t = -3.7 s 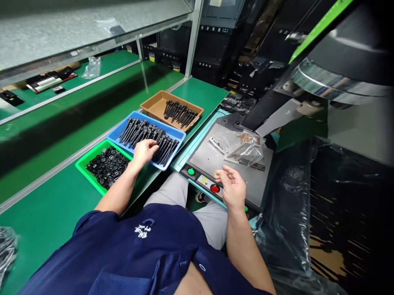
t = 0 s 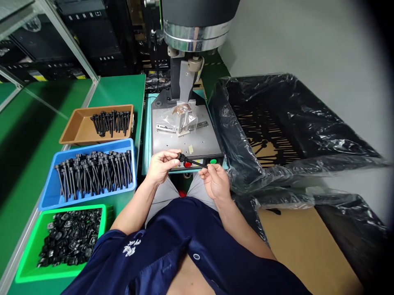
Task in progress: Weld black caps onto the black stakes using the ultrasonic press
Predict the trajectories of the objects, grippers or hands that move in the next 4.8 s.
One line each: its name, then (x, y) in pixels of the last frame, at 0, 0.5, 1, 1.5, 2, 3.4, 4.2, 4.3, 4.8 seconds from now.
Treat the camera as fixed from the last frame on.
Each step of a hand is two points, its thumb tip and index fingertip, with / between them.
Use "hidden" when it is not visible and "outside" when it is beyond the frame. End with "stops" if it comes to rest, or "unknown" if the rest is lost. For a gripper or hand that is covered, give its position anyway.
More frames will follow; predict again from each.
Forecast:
black plastic stake: (192, 162) (190, 162) (190, 162) (189, 159) (192, 163) (186, 119) (183, 116) (184, 116) (183, 120)
small black cap: (180, 156) (179, 153) (181, 153) (180, 150) (191, 151) (190, 110) (187, 108) stops
clear plastic film: (181, 119) (181, 119) (181, 119) (181, 119) (181, 119) (178, 112) (175, 105) (175, 105) (181, 111)
left hand: (180, 163)/(175, 157) (179, 158)/(175, 154) (179, 157)/(177, 154) (181, 155)/(177, 152) (191, 154)/(190, 151) (181, 115)/(171, 103) (178, 105)/(169, 93) (179, 106)/(170, 94) (183, 112)/(174, 98)
right hand: (209, 166)/(209, 167) (203, 170)/(204, 170) (202, 170)/(204, 170) (201, 166)/(202, 167) (193, 150)/(187, 146) (188, 114)/(187, 108) (178, 111)/(182, 104) (180, 111)/(183, 102) (201, 102)/(193, 104)

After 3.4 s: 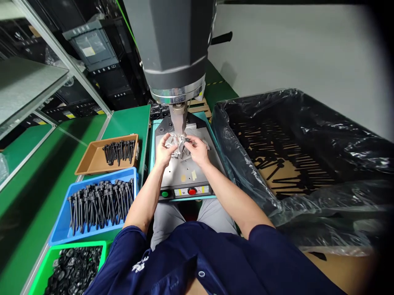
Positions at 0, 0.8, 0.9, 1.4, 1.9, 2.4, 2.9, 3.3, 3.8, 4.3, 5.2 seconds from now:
clear plastic film: (176, 142) (173, 136) (173, 136) (180, 140) (181, 141) (187, 142) (190, 141) (190, 141) (184, 139) (182, 138) (180, 140)
left hand: (179, 144)/(170, 133) (174, 136)/(167, 126) (175, 137)/(168, 126) (181, 141)/(172, 129) (181, 142)/(175, 131) (183, 137)/(182, 138) (183, 137)/(181, 137) (184, 138)/(179, 138) (181, 139)/(173, 129) (180, 139)/(167, 124) (174, 146)/(163, 135)
right hand: (185, 143)/(185, 137) (177, 140)/(181, 133) (178, 140)/(181, 131) (198, 130)/(191, 132) (198, 133)/(193, 136) (199, 135)/(193, 137) (200, 133)/(196, 135) (201, 133)/(197, 135) (198, 132)/(197, 135) (193, 134)/(198, 128) (201, 136)/(197, 140)

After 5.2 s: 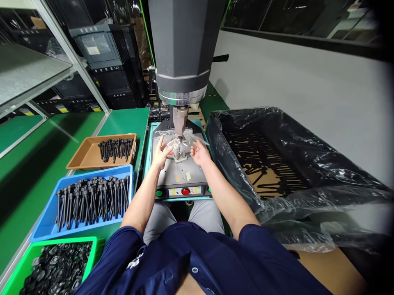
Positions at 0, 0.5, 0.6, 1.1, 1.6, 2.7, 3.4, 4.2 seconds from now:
left hand: (173, 146)/(162, 136) (167, 160)/(157, 150) (158, 169)/(150, 162) (159, 191)/(150, 180) (158, 194)/(149, 181) (179, 154)/(177, 149) (180, 148)/(178, 145) (178, 148)/(176, 144)
right hand: (197, 139)/(194, 143) (207, 150)/(202, 154) (211, 162)/(211, 162) (212, 189)/(221, 180) (213, 190)/(221, 179) (214, 182)/(214, 177) (183, 146)/(185, 139) (180, 139)/(180, 135)

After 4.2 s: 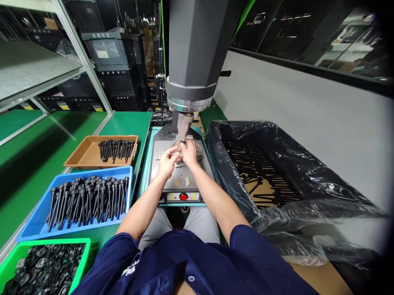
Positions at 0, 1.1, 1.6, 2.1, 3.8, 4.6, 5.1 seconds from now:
black plastic stake: (179, 151) (172, 182) (142, 179) (125, 189) hidden hidden hidden
small black cap: (183, 143) (173, 168) (140, 169) (129, 183) hidden hidden hidden
left hand: (180, 152)/(178, 148) (178, 187)/(177, 182) (151, 184)/(148, 178) (134, 190)/(134, 187) (58, 274)/(51, 268) (59, 267)/(56, 268) (47, 266)/(43, 270)
right hand: (182, 143)/(182, 140) (186, 175)/(185, 164) unknown

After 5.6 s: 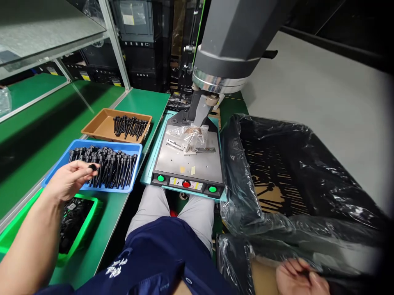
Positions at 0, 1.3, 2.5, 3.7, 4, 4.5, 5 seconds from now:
black plastic stake: hidden (188, 175) (194, 146) (193, 138) stops
small black cap: (93, 167) (189, 162) (197, 136) (197, 131) stops
left hand: (96, 170)/(88, 170) (189, 167)/(189, 162) (189, 138)/(184, 131) (189, 134)/(184, 127) (188, 136)/(183, 129) (186, 139)/(182, 131) (184, 140)/(176, 128)
right hand: (304, 258)/(301, 268) (187, 188)/(186, 181) (194, 138)/(195, 134) (203, 128)/(201, 127) (202, 130)/(202, 131) (202, 133)/(202, 136) (202, 134)/(201, 136)

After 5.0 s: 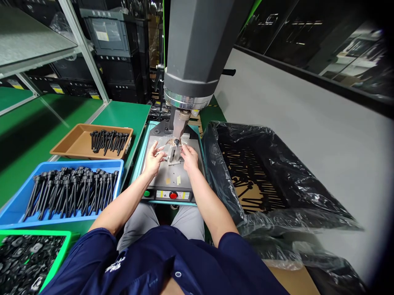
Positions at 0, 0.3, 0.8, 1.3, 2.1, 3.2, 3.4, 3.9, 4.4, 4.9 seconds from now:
black plastic stake: (174, 150) (174, 150) (174, 150) (174, 150) (174, 150) (174, 150) (174, 150) (174, 150) (174, 148) (178, 165)
small black cap: (177, 142) (177, 142) (177, 142) (177, 142) (177, 142) (177, 142) (177, 142) (177, 142) (178, 141) (185, 157)
left hand: (165, 152)/(158, 141) (165, 153)/(158, 143) (166, 154)/(157, 143) (162, 164)/(152, 153) (144, 191)/(139, 182) (172, 166)/(166, 152) (175, 158)/(170, 148) (174, 155)/(172, 148) (174, 149)/(172, 142) (174, 155)/(173, 148)
right hand: (183, 145)/(183, 146) (183, 144)/(183, 147) (184, 144)/(182, 147) (188, 149)/(187, 151) (200, 197)/(210, 190) (203, 197)/(209, 191) (206, 193)/(210, 189) (176, 163)/(175, 161) (175, 142)/(176, 139) (183, 156)/(185, 154)

